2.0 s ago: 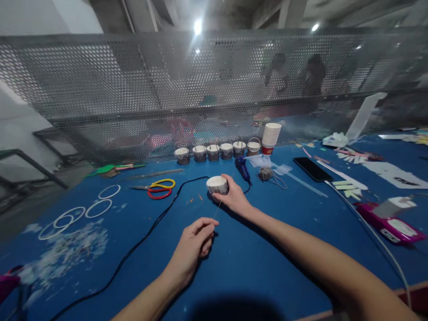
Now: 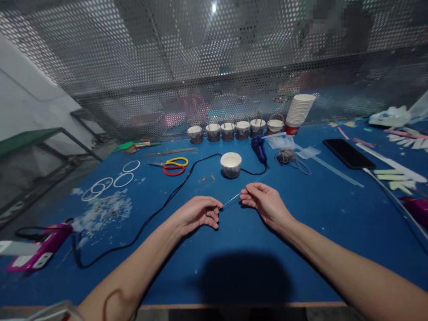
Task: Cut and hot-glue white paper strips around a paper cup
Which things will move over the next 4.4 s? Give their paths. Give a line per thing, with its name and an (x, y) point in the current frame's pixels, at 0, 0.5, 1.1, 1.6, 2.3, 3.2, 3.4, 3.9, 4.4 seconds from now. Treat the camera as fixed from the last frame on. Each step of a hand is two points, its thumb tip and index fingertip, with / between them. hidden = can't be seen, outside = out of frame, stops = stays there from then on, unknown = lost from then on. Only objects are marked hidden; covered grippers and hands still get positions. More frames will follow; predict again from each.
thin metal wire: (239, 194) (245, 190) (244, 188) (244, 189) (225, 186) (65, 190) hidden hidden hidden
red and yellow scissors: (171, 166) (171, 166) (171, 166) (171, 166) (171, 166) (166, 171) (168, 171) (168, 171) (147, 216)
left hand: (219, 204)/(223, 207) (218, 199)/(222, 207) (223, 204)/(217, 206) (216, 204)/(216, 207) (208, 187)/(209, 183) (89, 188)/(96, 187) (95, 198)/(106, 191) (96, 211)/(90, 207) (99, 213)/(90, 215)
right hand: (243, 184)/(247, 189) (246, 182)/(250, 186) (241, 185)/(245, 188) (237, 189)/(242, 191) (242, 184)/(247, 187) (176, 179)/(175, 176) (171, 178)/(171, 173) (168, 173)/(171, 168) (140, 230)/(153, 216)

